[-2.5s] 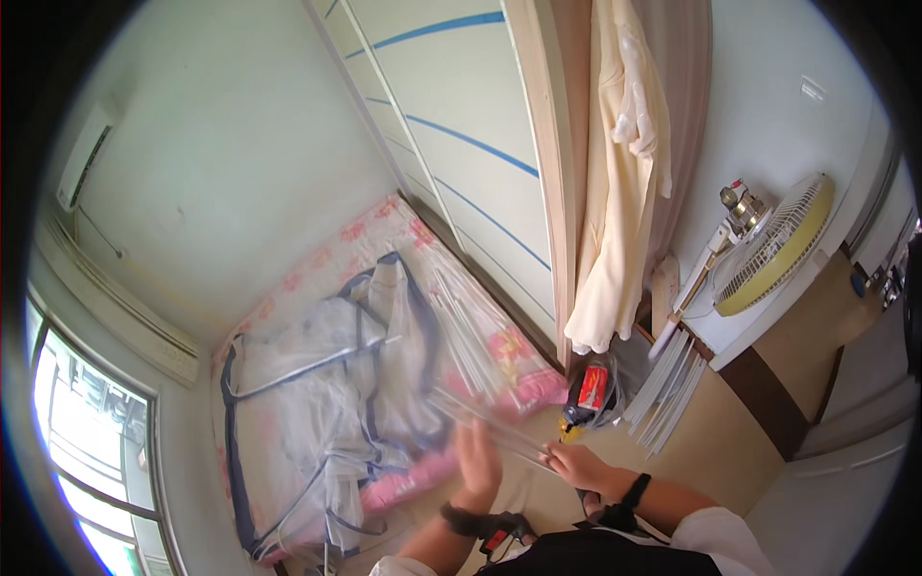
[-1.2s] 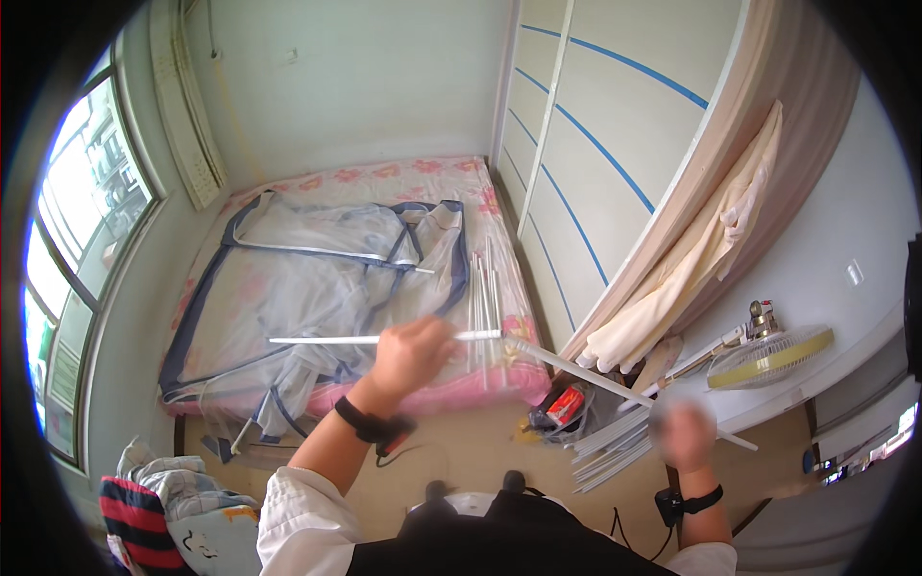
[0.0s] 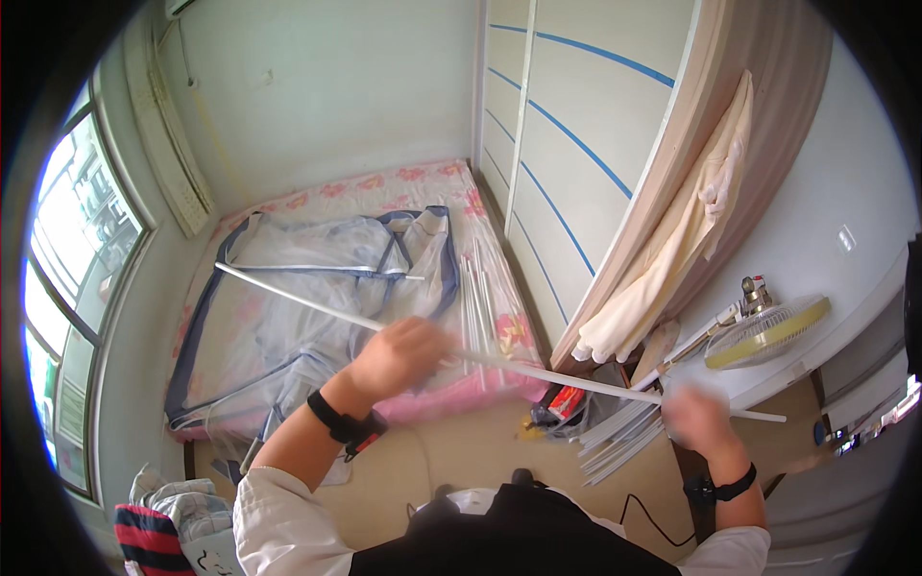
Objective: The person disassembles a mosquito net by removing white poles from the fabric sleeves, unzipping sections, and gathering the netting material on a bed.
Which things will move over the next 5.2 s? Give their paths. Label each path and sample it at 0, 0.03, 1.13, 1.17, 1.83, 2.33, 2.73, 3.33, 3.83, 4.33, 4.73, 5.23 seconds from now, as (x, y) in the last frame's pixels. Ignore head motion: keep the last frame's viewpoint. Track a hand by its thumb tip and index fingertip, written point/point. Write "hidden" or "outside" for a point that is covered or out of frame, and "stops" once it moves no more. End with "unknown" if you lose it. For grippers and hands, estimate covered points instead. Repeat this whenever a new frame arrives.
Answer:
white folding pole: (497, 363) (498, 365) (472, 335) (482, 329) (730, 303) (707, 293) (713, 280) (715, 281) hidden hidden hidden hidden
left hand: (439, 356)/(451, 340) (440, 357)/(451, 340) (522, 395)/(526, 390) (534, 395)/(535, 393) (528, 382)/(542, 374) (459, 411)/(455, 406) (456, 410)/(452, 407) (417, 430)/(409, 425) (400, 437)/(399, 432) (372, 474)/(370, 476) (313, 518)/(315, 519) (261, 487)/(266, 491)
right hand: (667, 408)/(681, 403) (665, 411)/(679, 406) (572, 411)/(582, 377) (572, 397)/(583, 360) (706, 332)/(710, 335) (695, 306)/(696, 310) (704, 288)/(708, 290) (702, 277)/(707, 284) (696, 293)/(699, 293) (696, 328)/(690, 330) (594, 350)/(595, 359) (391, 331)/(394, 333)

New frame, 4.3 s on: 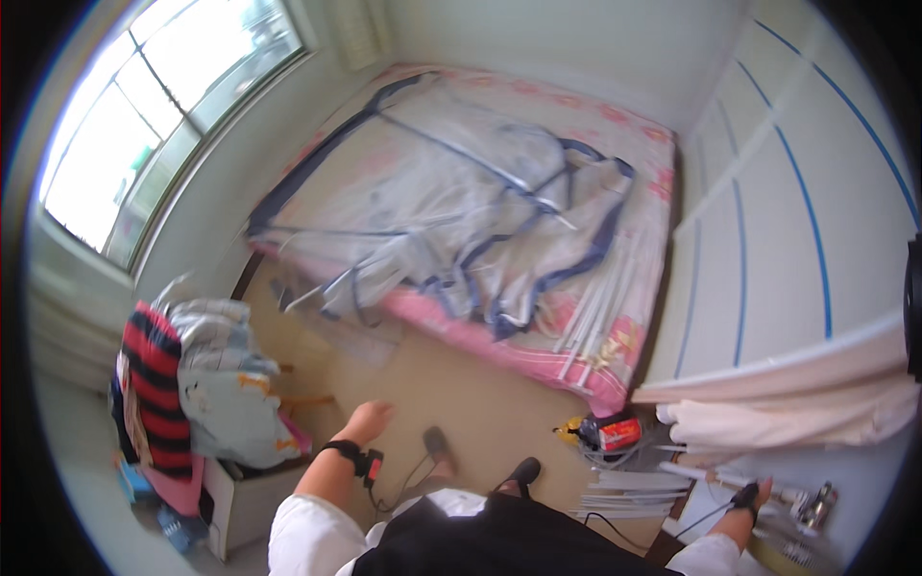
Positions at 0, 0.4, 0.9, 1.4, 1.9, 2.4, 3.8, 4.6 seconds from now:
white pole with corner connector: (324, 288) (324, 288) (324, 288) (324, 288) (340, 313) (314, 290) (239, 235) (239, 238)
white mosquito net with blue trim: (447, 209) (447, 209) (447, 209) (447, 209) (447, 209) (379, 224) (313, 198) (312, 202)
left hand: (394, 412)/(392, 408) (316, 406)/(319, 405) (290, 344)/(294, 349) (292, 313)/(306, 323) (288, 334)/(291, 333) (229, 313)/(233, 314) (212, 240)/(222, 239) (219, 245)/(224, 242)
right hand: (762, 477)/(757, 473) (678, 433)/(672, 441) (509, 270)/(511, 275) (368, 262)/(372, 261) (397, 321)/(405, 324) (394, 294)/(399, 293) (272, 232)/(279, 233) (275, 233)/(277, 234)

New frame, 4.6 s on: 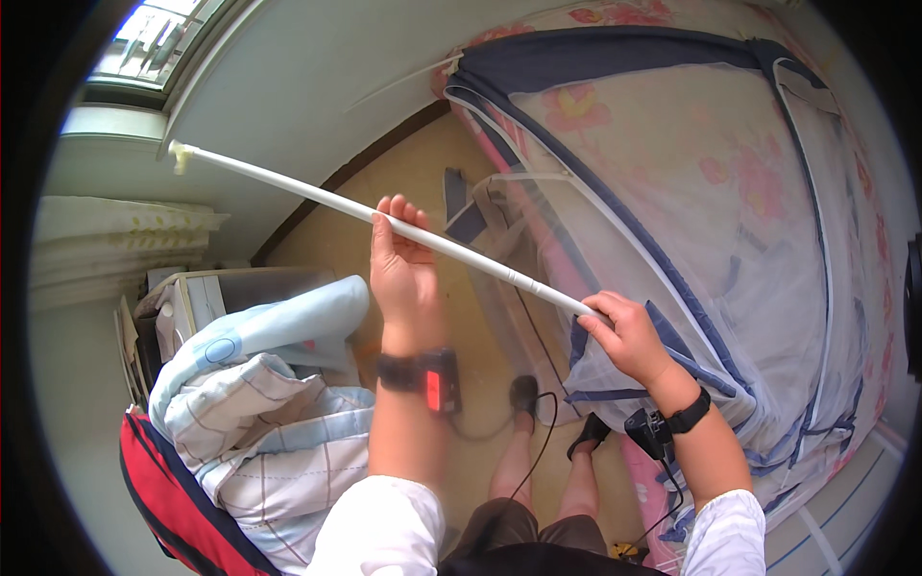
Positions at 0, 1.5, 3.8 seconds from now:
white pole with corner connector: (461, 255) (441, 249) hidden
white mosquito net with blue trim: (691, 252) (689, 264) (782, 328)
left hand: (368, 215)/(390, 198) (312, 197)/(329, 213) unknown

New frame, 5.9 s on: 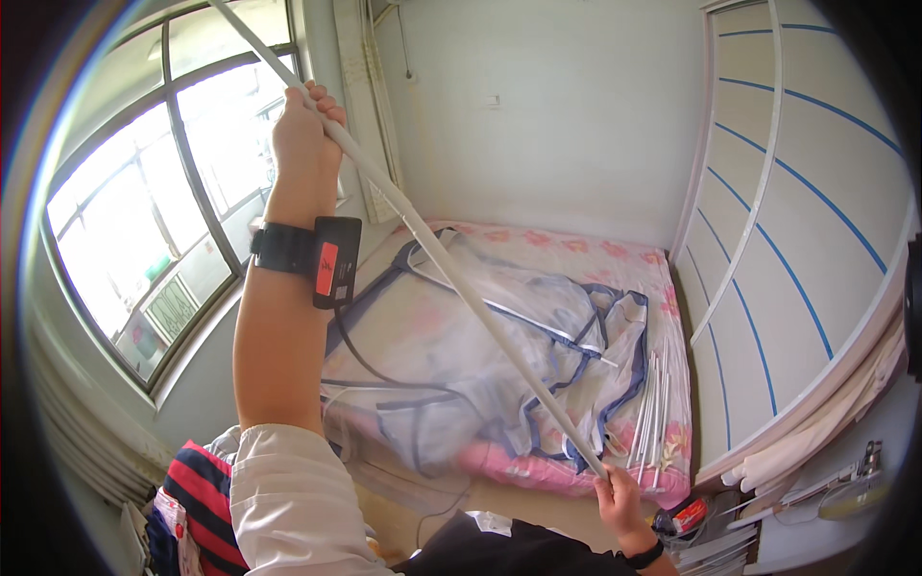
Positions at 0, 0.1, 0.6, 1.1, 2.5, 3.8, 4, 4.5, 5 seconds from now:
white pole with corner connector: (447, 266) (446, 271) (412, 273) (384, 266) (743, 459) (875, 425) (872, 424) (875, 411) (875, 414)
left hand: (293, 88)/(315, 86) (286, 82)/(307, 78) (264, 80)/(289, 72) (242, 83)/(265, 78) (817, 257)/(826, 256) (758, 310)/(752, 310) (772, 321)/(768, 323) (754, 329)/(748, 328) (763, 333)/(755, 333)
right hand: (595, 480)/(601, 470) (595, 488)/(602, 476) (593, 498)/(596, 495) (577, 506)/(587, 501) (683, 512)/(691, 506) (864, 432)/(863, 439) (862, 430)/(861, 435) (863, 421)/(862, 424) (860, 423)/(863, 427)

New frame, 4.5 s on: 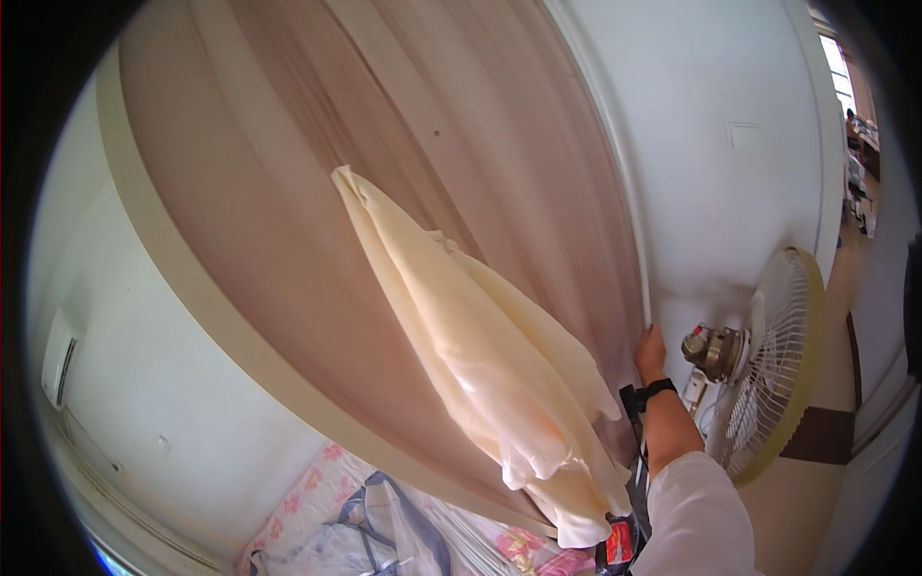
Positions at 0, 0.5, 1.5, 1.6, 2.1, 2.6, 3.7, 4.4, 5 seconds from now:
right hand: (644, 330)/(647, 330) (644, 328)/(654, 318) (627, 565)/(633, 556) outside outside outside outside outside unknown

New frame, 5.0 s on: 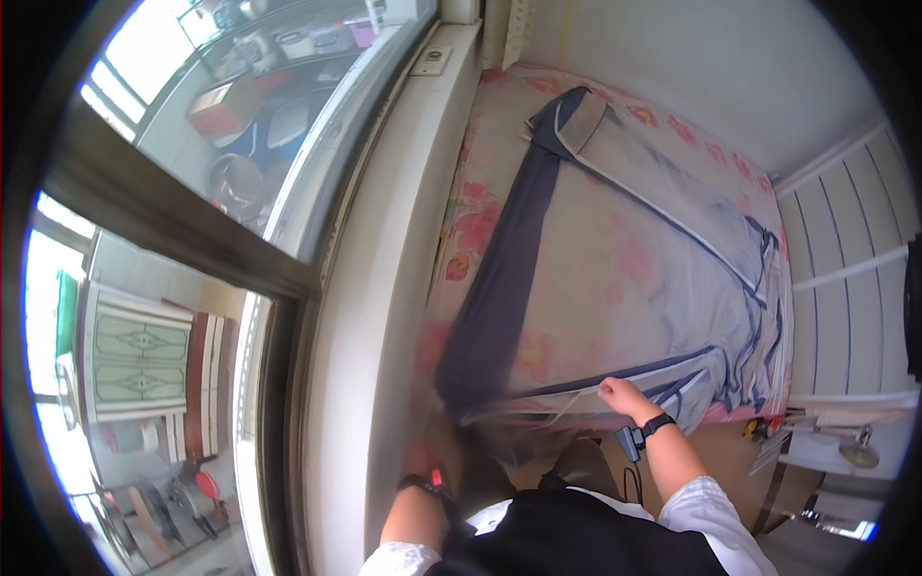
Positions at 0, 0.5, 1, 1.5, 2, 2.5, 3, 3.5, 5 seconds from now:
white mosquito net with blue trim: (612, 281) (578, 300) (547, 326) (548, 332) (571, 338) (587, 335) (586, 343) (602, 348) (607, 354)
white pole with corner connector: hidden hidden (446, 407) (448, 408) (453, 433) (471, 439) (457, 451) (480, 469) (513, 453)
left hand: (424, 444)/(425, 448) (437, 436)/(435, 437) (443, 408)/(443, 409) (447, 410)/(444, 406) (435, 434)/(435, 432) (463, 444)/(460, 440) (436, 459)/(432, 456) (418, 479)/(416, 479) (516, 454)/(508, 455)
right hand: (599, 393)/(602, 389) (541, 408)/(538, 394) (521, 399)/(516, 394) (529, 403)/(524, 400) (605, 392)/(604, 391) (597, 388)/(595, 384) (560, 413)/(559, 410) (615, 408)/(612, 404) (650, 346)/(644, 353)

